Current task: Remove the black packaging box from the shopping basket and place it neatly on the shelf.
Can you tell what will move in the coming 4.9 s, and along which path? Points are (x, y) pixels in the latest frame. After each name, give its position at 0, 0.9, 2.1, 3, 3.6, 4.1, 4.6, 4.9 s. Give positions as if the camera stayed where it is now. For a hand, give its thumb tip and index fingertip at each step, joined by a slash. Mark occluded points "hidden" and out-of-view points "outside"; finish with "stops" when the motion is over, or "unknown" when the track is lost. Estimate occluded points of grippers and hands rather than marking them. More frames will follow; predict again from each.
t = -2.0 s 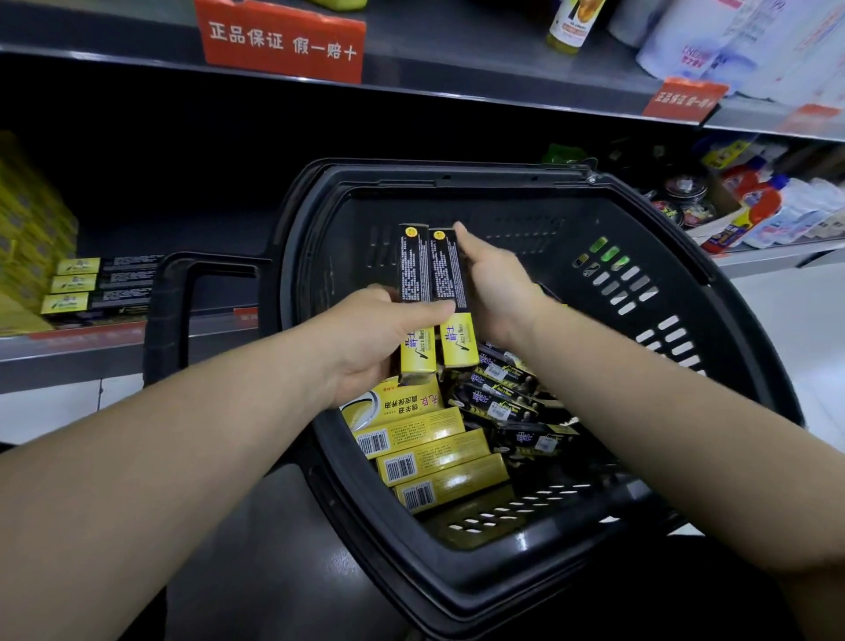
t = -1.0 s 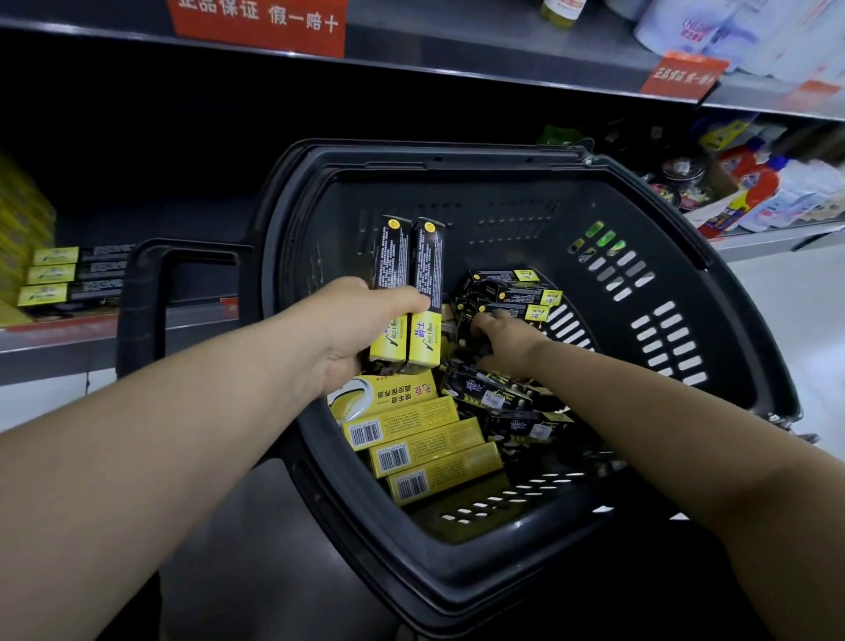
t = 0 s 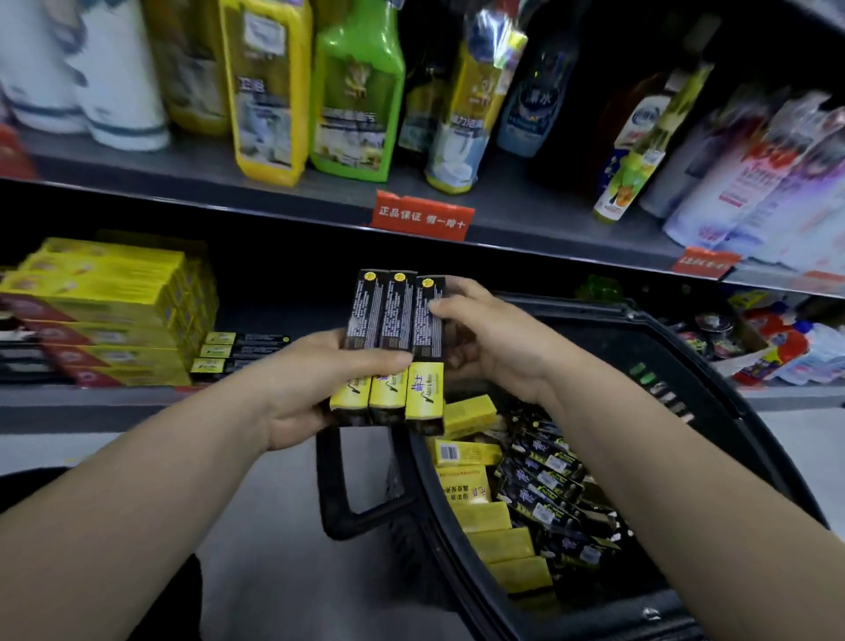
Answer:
black and yellow slim box: (359, 344) (15, 306) (186, 360) (232, 337) (264, 296) (256, 309) stops
black and yellow slim box: (393, 344) (29, 299) (268, 287) hidden hidden hidden hidden hidden
black and yellow slim box: (426, 350) (259, 312) hidden hidden hidden hidden hidden hidden
left hand: (411, 370)/(417, 352) (21, 328)/(86, 311) (193, 356)/(185, 365) (221, 339)/(230, 330) (226, 360)/(229, 341) (250, 327)/(257, 315) (389, 344)/(399, 324) (490, 400)/(499, 383)
right hand: (426, 304)/(417, 292) (271, 302)/(271, 294) (269, 268)/(287, 270) (233, 332)/(205, 325) (276, 297)/(274, 286) (273, 319)/(265, 296) (428, 327)/(419, 316) (534, 397)/(527, 391)

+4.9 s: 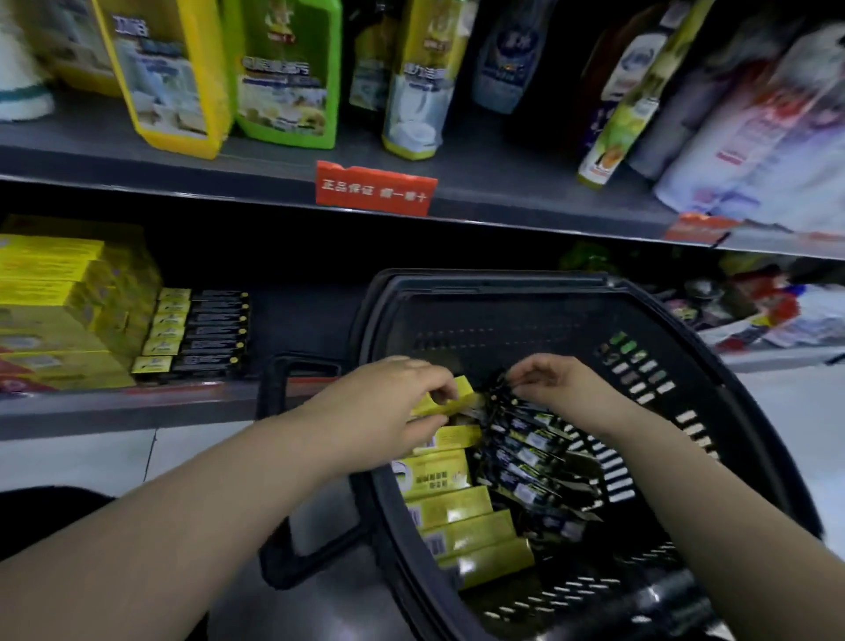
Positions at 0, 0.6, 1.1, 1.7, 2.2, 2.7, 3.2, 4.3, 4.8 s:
black and yellow slim box: hidden (521, 430) (472, 411) (474, 415) (478, 422) (464, 420) (453, 412) (457, 409) (471, 405)
black and yellow slim box: hidden hidden hidden hidden (570, 514) (494, 448) (487, 422) (481, 403) (497, 398)
black and yellow slim box: hidden hidden hidden hidden hidden hidden hidden (499, 463) (521, 400)
left hand: (456, 410)/(469, 387) (508, 435)/(510, 421) (492, 391)/(485, 405) (497, 403)/(483, 394) (502, 414)/(489, 400) (488, 402)/(475, 403) (475, 399)/(450, 383) (492, 418)/(469, 393) (508, 395)/(491, 386)
right hand: (512, 393)/(505, 386) (536, 446)/(542, 417) (484, 428)/(489, 415) (530, 514)/(531, 479) (562, 538)/(573, 520) (506, 424)/(500, 411) (470, 446)/(491, 461) (507, 495)/(506, 463) (507, 358)/(500, 347)

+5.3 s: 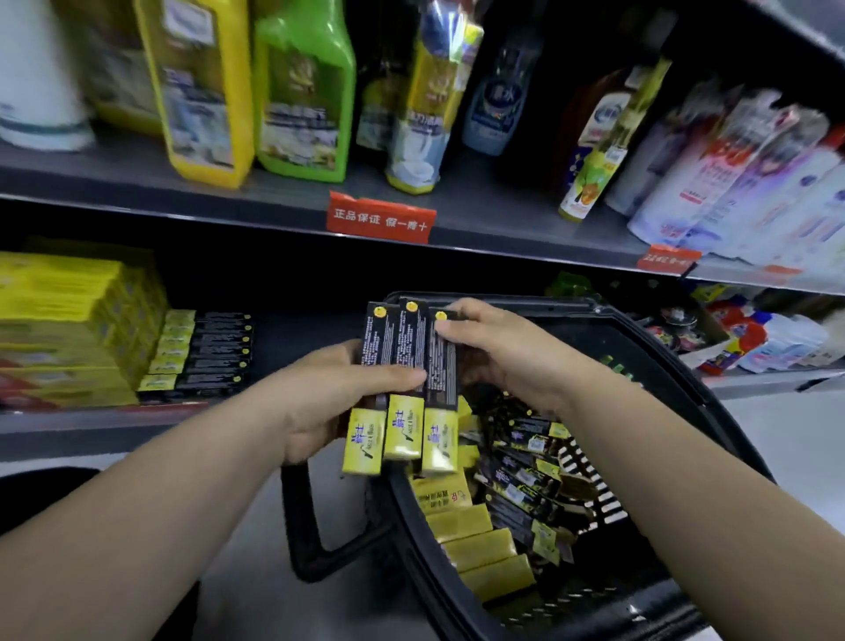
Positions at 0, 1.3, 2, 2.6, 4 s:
black and yellow slim box: (371, 387) (174, 414) (163, 411) (138, 343) (179, 364)
black and yellow slim box: (408, 379) (181, 390) (174, 386) (225, 346) hidden
black and yellow slim box: (441, 390) (212, 295) (201, 303) hidden hidden
left hand: (427, 386)/(421, 362) (187, 387)/(179, 368) (182, 382)/(167, 364) (137, 326)/(139, 308) (155, 337)/(168, 337)
right hand: (431, 326)/(427, 329) (241, 295)/(239, 284) (243, 317)/(220, 298) (233, 354)/(244, 330) (165, 346)/(151, 317)

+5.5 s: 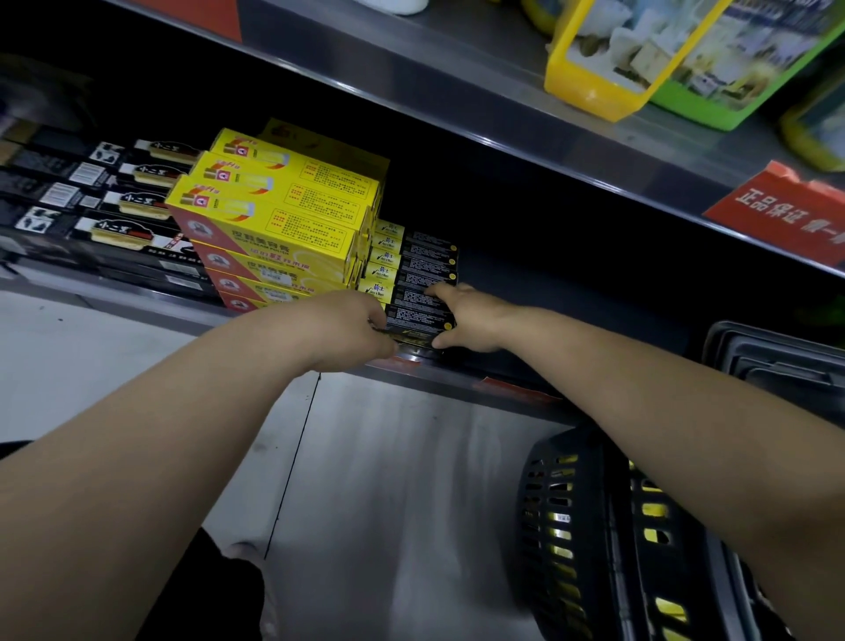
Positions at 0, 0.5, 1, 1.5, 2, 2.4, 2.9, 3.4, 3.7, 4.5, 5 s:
black and yellow slim box: (407, 317) (393, 309) (380, 300) stops
black and yellow slim box: hidden hidden hidden (780, 467) (785, 469) (785, 509) (772, 506) (760, 487) (759, 489) (768, 499) outside
black and yellow slim box: hidden hidden hidden hidden hidden hidden (773, 466) (814, 510) (822, 518) (832, 526) outside
black and yellow slim box: hidden hidden hidden hidden hidden hidden hidden hidden (783, 474) (780, 504) outside
left hand: (400, 338)/(390, 325) (487, 339)/(486, 315) outside outside (831, 547)/(814, 507) (825, 515)/(775, 491) (808, 504)/(770, 501) outside/(758, 473) (830, 545)/(763, 489) outside/(745, 463) outside
right hand: (430, 341)/(422, 284) (485, 319)/(482, 277) outside (791, 522)/(804, 471) (786, 489)/(814, 457) (831, 451)/(778, 451) (766, 526)/(766, 478) (813, 474)/(752, 458) (785, 493)/(774, 476) (770, 499)/(803, 512) outside

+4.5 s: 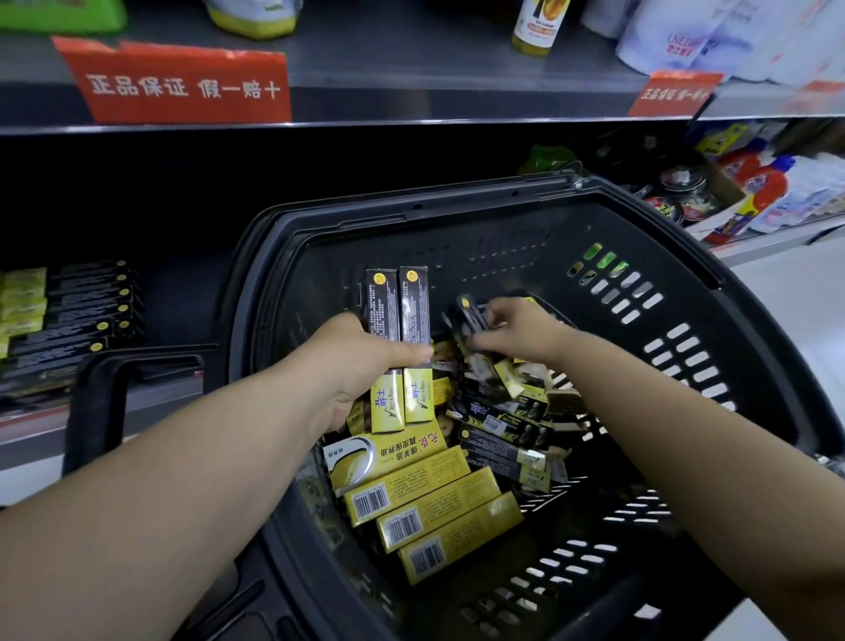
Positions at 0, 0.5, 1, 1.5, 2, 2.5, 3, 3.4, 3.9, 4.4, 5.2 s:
black and yellow slim box: (384, 349) (336, 330) outside outside outside outside outside outside outside (26, 277) (14, 272)
black and yellow slim box: (416, 344) (395, 314) outside outside outside outside (66, 254) (51, 298) (1, 296) stops
black and yellow slim box: (475, 341) (440, 293) (155, 367) (21, 275) (42, 317) (29, 317) (15, 318) stops
left hand: (455, 351)/(398, 325) (412, 299)/(401, 288) outside outside outside outside outside outside outside (22, 376)/(16, 342) (35, 378)/(30, 343)
right hand: (466, 342)/(489, 338) (409, 260)/(413, 220) (29, 202)/(148, 269) (51, 263)/(77, 248) (82, 332)/(87, 302) outside (74, 224)/(98, 233) (76, 300)/(86, 289) outside (92, 272)/(93, 256) (106, 333)/(103, 324)

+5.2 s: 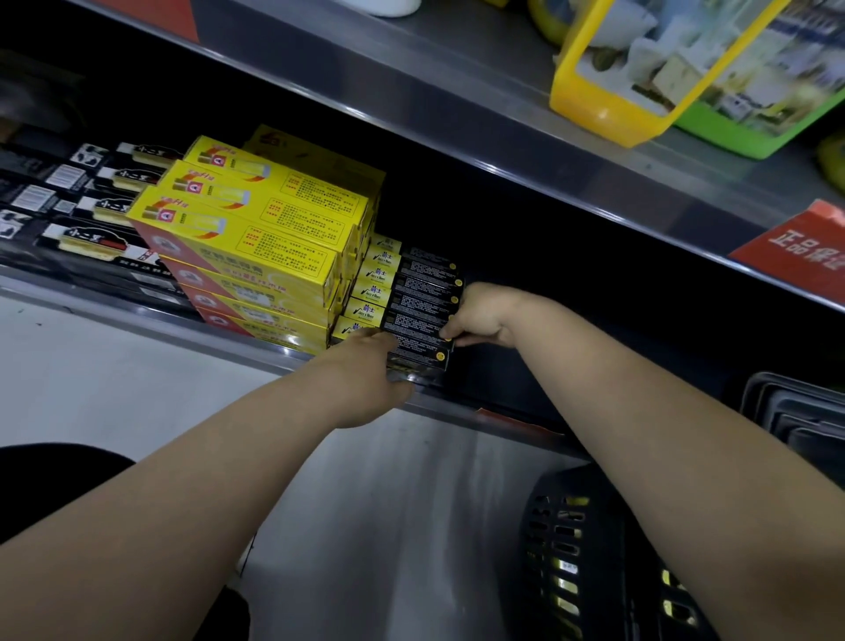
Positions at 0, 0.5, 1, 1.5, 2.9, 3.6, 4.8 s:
black and yellow slim box: hidden hidden hidden (745, 589) (781, 585) (777, 554) (798, 574)
black and yellow slim box: hidden hidden hidden hidden (744, 595) (815, 577) (840, 598)
left hand: (418, 377)/(404, 328) (571, 405)/(573, 359) outside outside (843, 596)/(771, 554) outside/(783, 540) outside/(805, 537)
right hand: (439, 338)/(431, 323) (576, 354)/(561, 326) outside (785, 631)/(766, 582) (732, 640)/(738, 619) outside/(791, 555) outside/(840, 585)

